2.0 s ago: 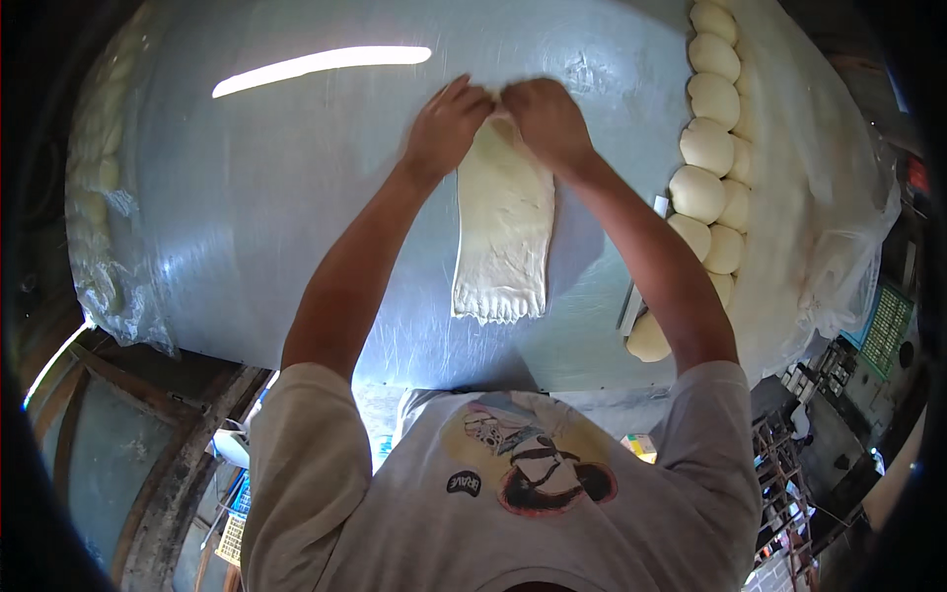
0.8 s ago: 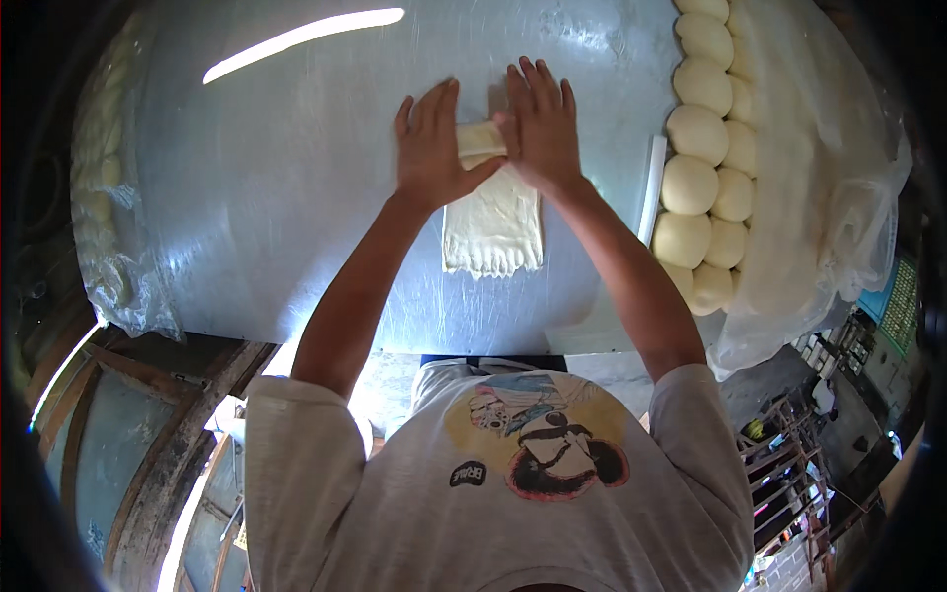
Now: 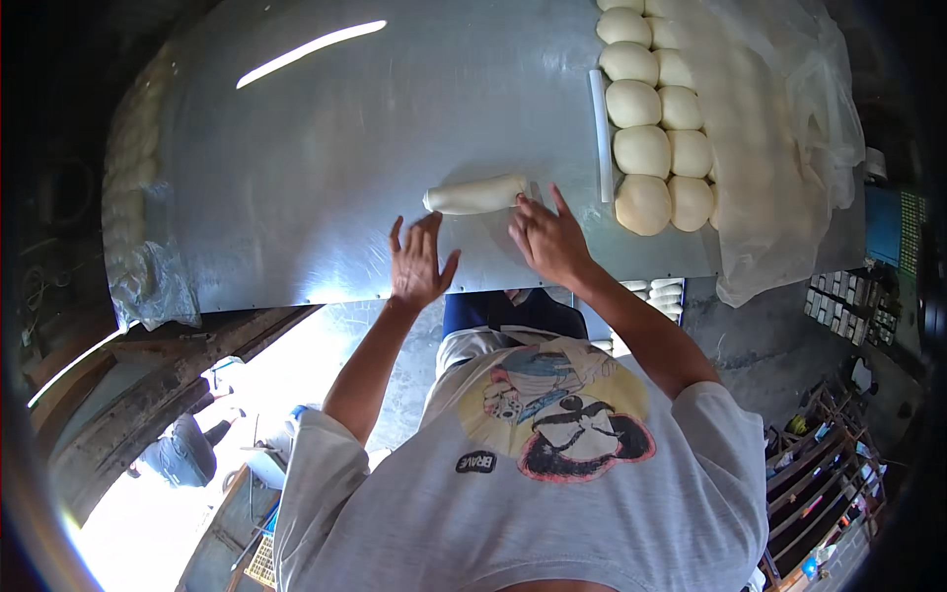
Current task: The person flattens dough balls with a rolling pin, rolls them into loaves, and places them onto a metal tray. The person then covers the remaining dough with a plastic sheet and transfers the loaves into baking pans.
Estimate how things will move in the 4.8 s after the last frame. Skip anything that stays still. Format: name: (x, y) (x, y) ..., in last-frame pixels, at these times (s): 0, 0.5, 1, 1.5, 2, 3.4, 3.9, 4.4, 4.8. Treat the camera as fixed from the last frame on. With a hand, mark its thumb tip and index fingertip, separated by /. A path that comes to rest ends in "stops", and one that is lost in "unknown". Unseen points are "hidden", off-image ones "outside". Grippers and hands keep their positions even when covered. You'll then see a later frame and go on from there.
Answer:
dough piece: (476, 195) (479, 195) (481, 202) (475, 194) (479, 187) (532, 344) (623, 355) hidden hidden
white rolling pin: (602, 136) (602, 136) (602, 136) (602, 136) (602, 136) (602, 136) (602, 136) (463, 76) (462, 104)
left hand: (459, 246)/(438, 203) (443, 203)/(451, 170) (490, 176)/(484, 133) (489, 190)/(467, 139) (444, 163)/(412, 129) (392, 202)/(368, 180) (548, 146)/(537, 121) (464, 123)/(454, 117) (455, 139)/(436, 131)
right hand: (515, 228)/(520, 190) (508, 187)/(500, 158) (466, 192)/(471, 152) (474, 171)/(483, 131) (500, 152)/(526, 118) (555, 371)/(573, 343) (559, 379)/(567, 382) (609, 215)/(587, 213) outside

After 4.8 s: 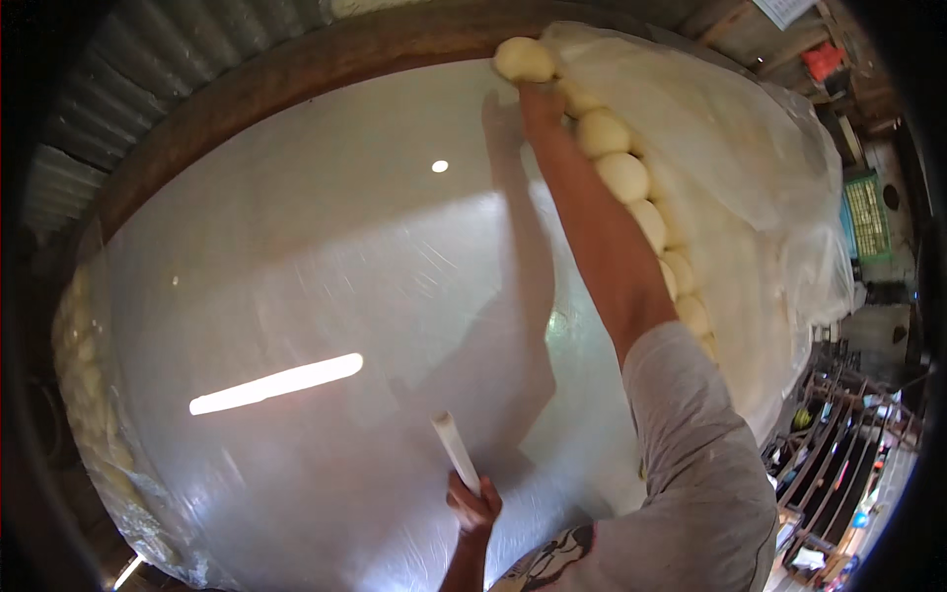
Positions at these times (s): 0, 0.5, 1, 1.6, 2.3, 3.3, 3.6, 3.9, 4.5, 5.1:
dough piece: (524, 61) (554, 414) (592, 543) (502, 485) (477, 444) (495, 462) (509, 494) (505, 484) (504, 485) (552, 511)
white rolling pin: (462, 462) (425, 447) outside (489, 463) (449, 393) (508, 511) (532, 543) (595, 418) stops
left hand: (463, 487)/(438, 481) (448, 466)/(427, 462) (470, 575)/(457, 571) (425, 435)/(398, 415) (406, 368)/(380, 361) (475, 484)/(431, 473) (520, 553)/(493, 546) (483, 540)/(457, 540) (449, 408)/(446, 397) outside/(516, 590)
right hand: (471, 118)/(479, 114) (579, 367)/(561, 366) (574, 528)/(562, 486) (509, 405)/(517, 371) (463, 340)/(466, 306) (514, 472)/(528, 428) (559, 519)/(559, 505) (591, 453)/(600, 431) (495, 388)/(484, 379) (645, 483)/(634, 489)

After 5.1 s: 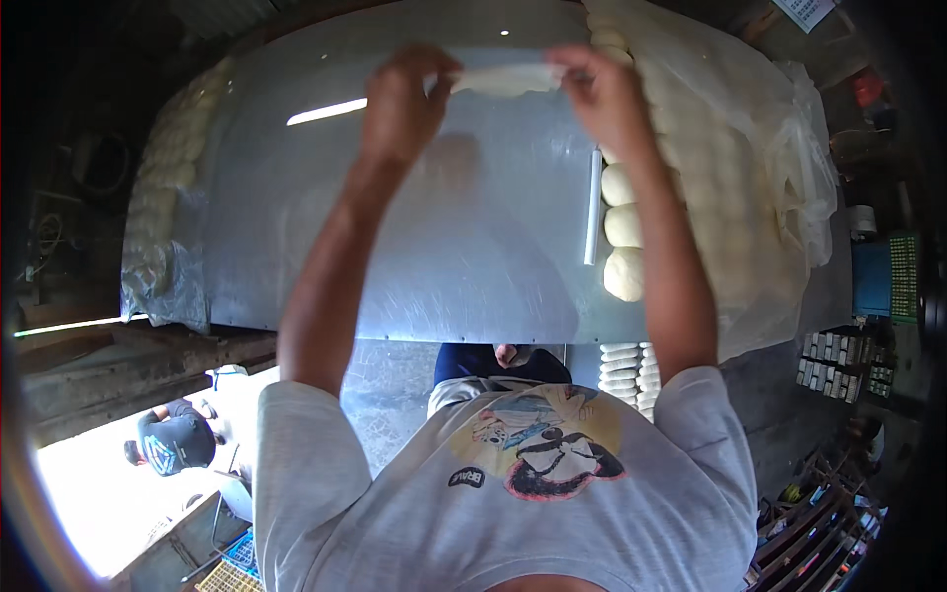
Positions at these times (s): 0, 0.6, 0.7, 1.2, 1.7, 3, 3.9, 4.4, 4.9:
dough piece: (503, 78) (486, 170) (479, 171) (496, 188) (482, 179) (489, 198) (489, 223) (495, 257) (487, 197)
left hand: (453, 77)/(455, 69) (486, 265)/(477, 241) (495, 251)/(488, 226) (508, 291)/(507, 273) (467, 300)/(463, 275) (482, 156)/(474, 118) (482, 217)/(463, 173) (473, 293)/(468, 255) (468, 207)/(470, 186)
right hand: (564, 79)/(549, 63) (532, 279)/(522, 252) (530, 281)/(522, 256) (522, 273)/(516, 262) (524, 287)/(513, 272) (484, 143)/(495, 112) (503, 194)/(509, 176) (519, 280)/(520, 248) (515, 205)/(508, 191)

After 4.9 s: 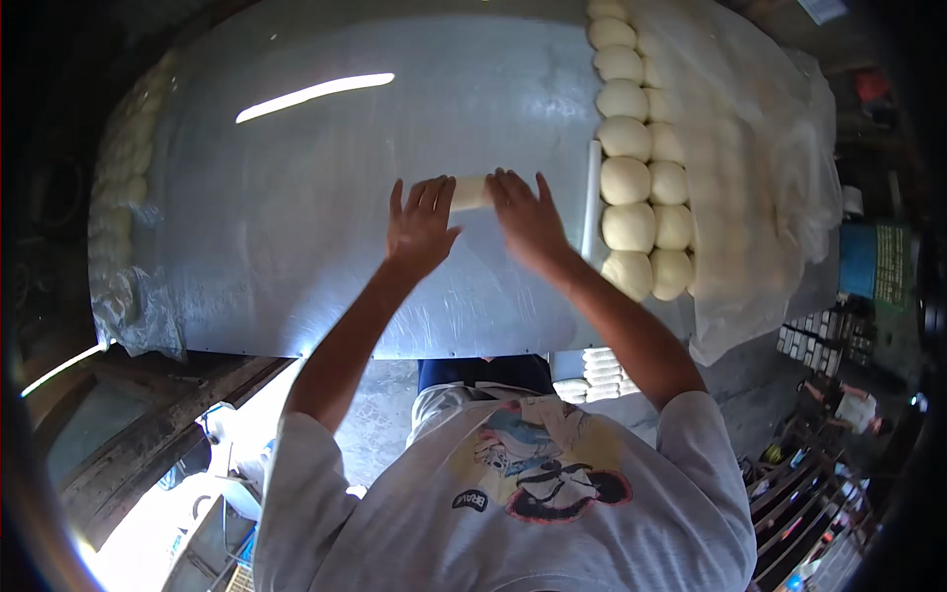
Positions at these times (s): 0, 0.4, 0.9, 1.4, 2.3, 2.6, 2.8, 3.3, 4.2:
dough piece: (471, 192) (471, 258) (467, 247) (473, 217) (461, 208) (462, 224) (460, 277) (581, 407) (640, 390)
left hand: (449, 206)/(450, 182) (496, 291)/(477, 236) (476, 269)/(460, 215) (448, 208)/(419, 170) (380, 247)/(352, 225) (399, 262)/(370, 236) (398, 262)/(367, 236) (379, 248)/(348, 223) (443, 188)/(428, 171)
right hand: (504, 203)/(495, 186) (460, 269)/(466, 225) (466, 254)/(490, 211) (504, 199)/(532, 167) (503, 229)/(518, 181) (495, 243)/(486, 213) (467, 313)/(467, 280) (574, 411)/(581, 407) (566, 235)/(575, 229)

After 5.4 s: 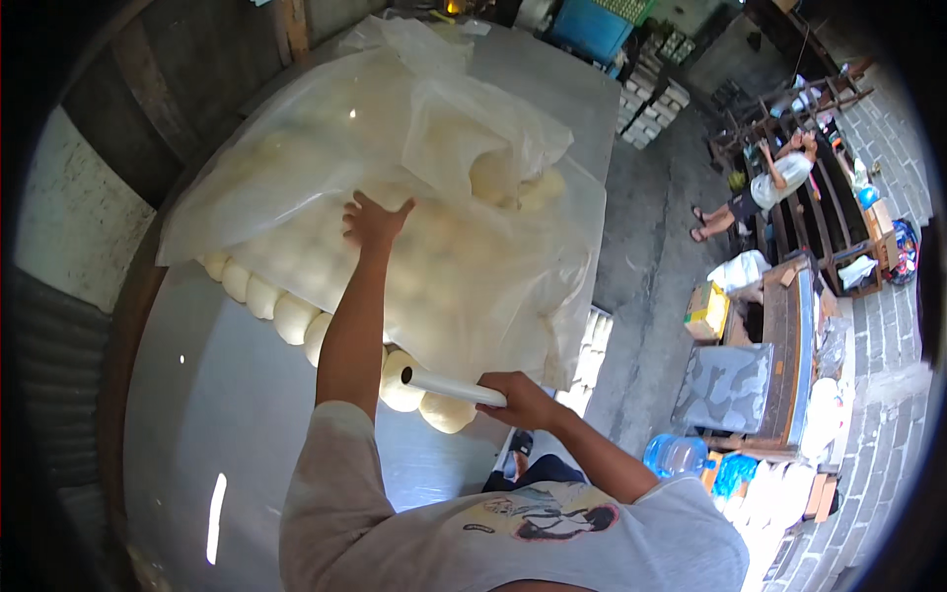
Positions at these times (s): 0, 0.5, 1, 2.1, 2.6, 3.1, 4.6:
white rolling pin: (459, 389) (529, 213) (555, 298) (461, 334) (457, 316) (369, 293) (369, 293)
translucent plastic sheet: (414, 200) (382, 220) (338, 310) (269, 451) (268, 425) (299, 411) (356, 371)
left hand: (403, 201)/(357, 200) (297, 253)/(293, 263) (220, 404)/(203, 421) (305, 519)/(288, 510) (138, 454)/(118, 473) (304, 545)/(257, 525) (450, 507)/(426, 514)
right hand: (479, 404)/(479, 394) (509, 259)/(518, 254) (517, 344)/(514, 327) (459, 368)/(467, 368) (479, 352)/(471, 332) (507, 399)/(492, 391) (602, 336)/(604, 338)

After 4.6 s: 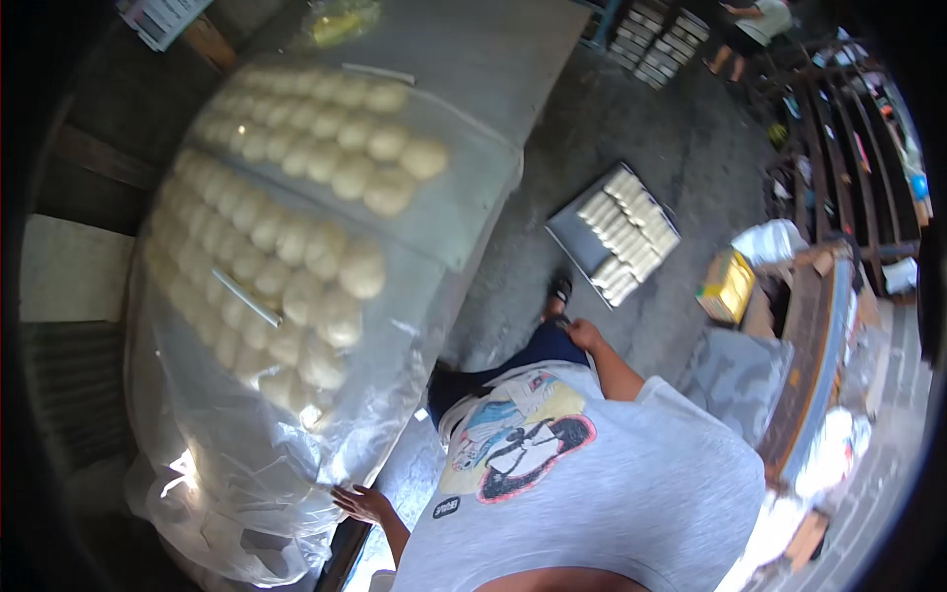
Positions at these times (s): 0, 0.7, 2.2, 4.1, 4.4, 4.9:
translucent plastic sheet: (281, 348) (340, 188) hidden hidden hidden hidden
metal tray: (613, 234) (613, 234) (689, 168) (705, 173) stops
left hand: (350, 481)/(330, 482) (523, 207)/(512, 227) (562, 48)/(552, 32) (685, 56)/(676, 52) (751, 114)/(750, 117) (705, 94)/(703, 94)
right hand: (563, 326)/(569, 327) (652, 325)/(648, 327) (698, 194)/(695, 201) (767, 240)/(760, 247) (734, 219)/(725, 221) (767, 221)/(764, 217)

